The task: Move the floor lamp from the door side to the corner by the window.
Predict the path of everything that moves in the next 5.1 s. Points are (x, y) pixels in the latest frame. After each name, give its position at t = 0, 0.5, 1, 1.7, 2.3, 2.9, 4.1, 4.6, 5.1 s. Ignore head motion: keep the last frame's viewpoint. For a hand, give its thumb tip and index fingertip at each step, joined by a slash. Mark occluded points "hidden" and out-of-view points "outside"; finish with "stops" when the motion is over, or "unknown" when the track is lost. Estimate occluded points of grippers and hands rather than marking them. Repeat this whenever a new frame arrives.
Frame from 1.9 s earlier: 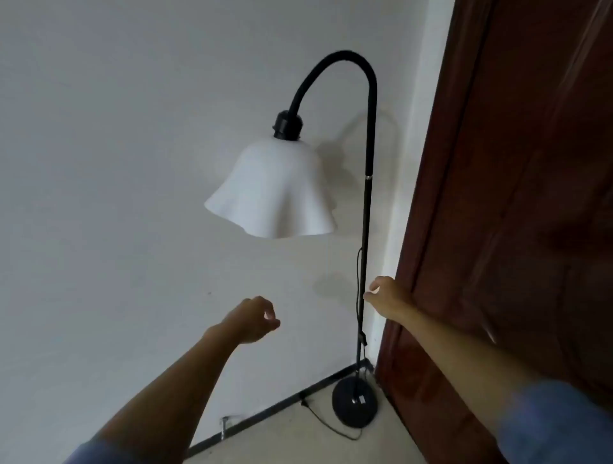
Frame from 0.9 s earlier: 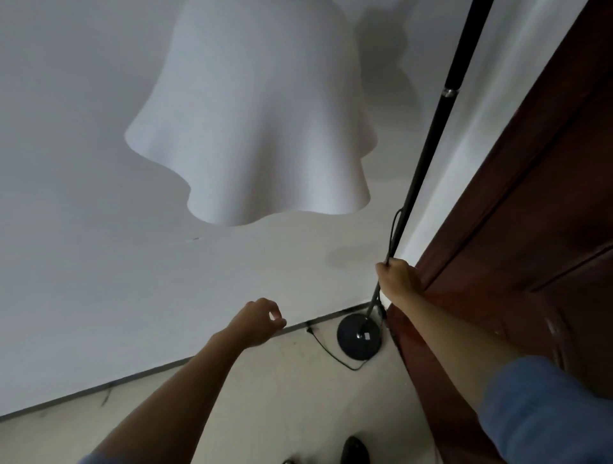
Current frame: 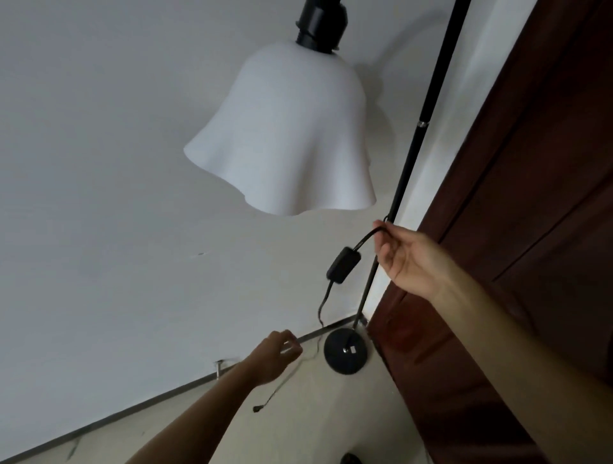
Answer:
black floor lamp with white shade: (422, 125) (422, 125) (422, 125) (420, 127) (375, 124) outside hidden hidden hidden
black power cord with inline switch: (335, 276) (384, 243) (370, 307) (319, 291) (313, 354) outside outside hidden hidden
left hand: (301, 346)/(299, 343) (336, 368)/(332, 398) (271, 347)/(248, 374) (270, 298)/(254, 315) (263, 335)/(256, 362) outside unknown
right hand: (381, 225)/(375, 226) (434, 179)/(429, 175) (434, 273)/(420, 276) (383, 217)/(387, 217) (333, 172)/(358, 192) outside unknown

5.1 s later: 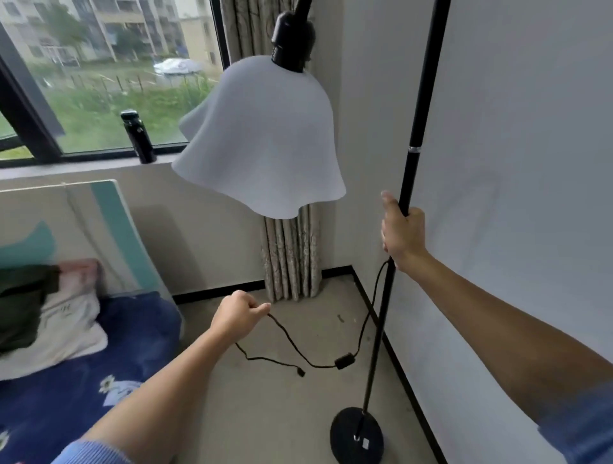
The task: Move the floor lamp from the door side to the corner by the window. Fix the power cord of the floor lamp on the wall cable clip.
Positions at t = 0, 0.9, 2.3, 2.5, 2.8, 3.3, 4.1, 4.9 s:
black floor lamp with white shade: (414, 150) (358, 112) (330, 227) stops
black power cord with inline switch: (331, 366) (320, 206) hidden (320, 202) (334, 210) (345, 235) (370, 257) (377, 256)
left hand: (268, 305)/(249, 323) (288, 189)/(280, 193) unknown
right hand: (383, 193)/(401, 225) (337, 120)/(345, 130) (345, 186)/(353, 187) (357, 211)/(365, 215) (367, 249)/(374, 253) (369, 295)/(374, 300) (374, 311)/(381, 312) (369, 263)/(369, 261)

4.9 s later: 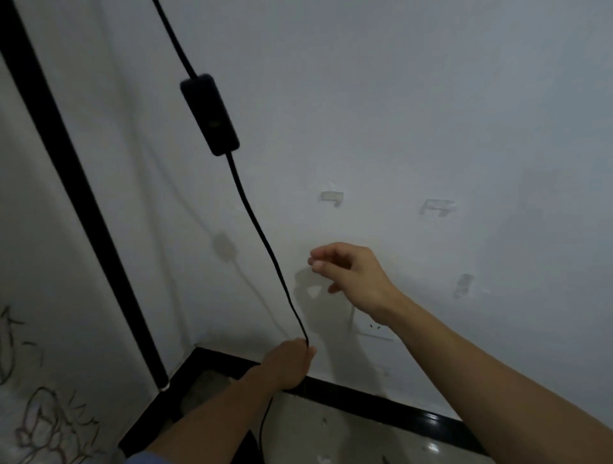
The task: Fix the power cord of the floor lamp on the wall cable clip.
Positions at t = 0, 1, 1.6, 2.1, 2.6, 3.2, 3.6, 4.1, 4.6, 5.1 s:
black power cord with inline switch: (273, 258) (328, 204) (311, 204) (317, 203) (320, 193) (329, 195) (337, 197) stops
left hand: (312, 344)/(302, 360) (273, 204)/(273, 194) (296, 188)/(296, 195) (305, 202)/(302, 203) (307, 192)/(297, 192) (299, 188)/(293, 189) (362, 201)/(364, 221) (403, 221)/(402, 209) (421, 201)/(405, 210) (420, 200)/(403, 208)
right hand: (317, 261)/(310, 256) (342, 240)/(332, 254) (333, 201)/(336, 211) (337, 185)/(344, 193) (343, 180)/(348, 183) (382, 251)/(380, 252) (404, 263)/(415, 287) (455, 226)/(461, 247) (453, 203)/(451, 213) (478, 203)/(477, 208)

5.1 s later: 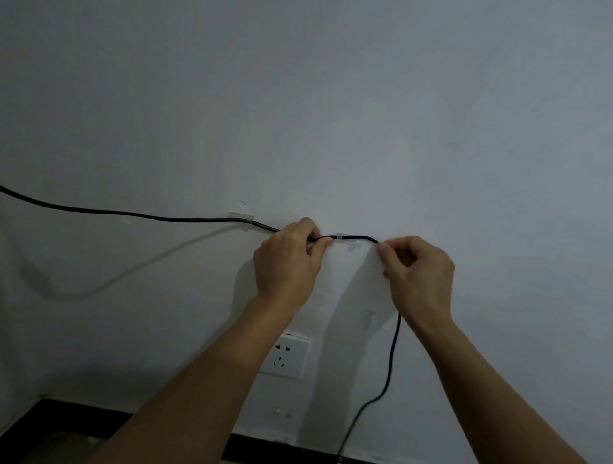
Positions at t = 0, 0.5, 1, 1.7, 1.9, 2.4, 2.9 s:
left hand: (331, 233)/(315, 239) (328, 306)/(321, 310) (347, 373)/(349, 399) (364, 382)/(372, 404) (367, 384)/(372, 402) (361, 390)/(361, 408) (320, 367)/(313, 375)
right hand: (383, 242)/(381, 246) (372, 272)/(374, 280) (376, 296)/(380, 302) (367, 305)/(370, 308) (367, 310)/(378, 322) (372, 318)/(373, 322) (369, 319)/(375, 337)

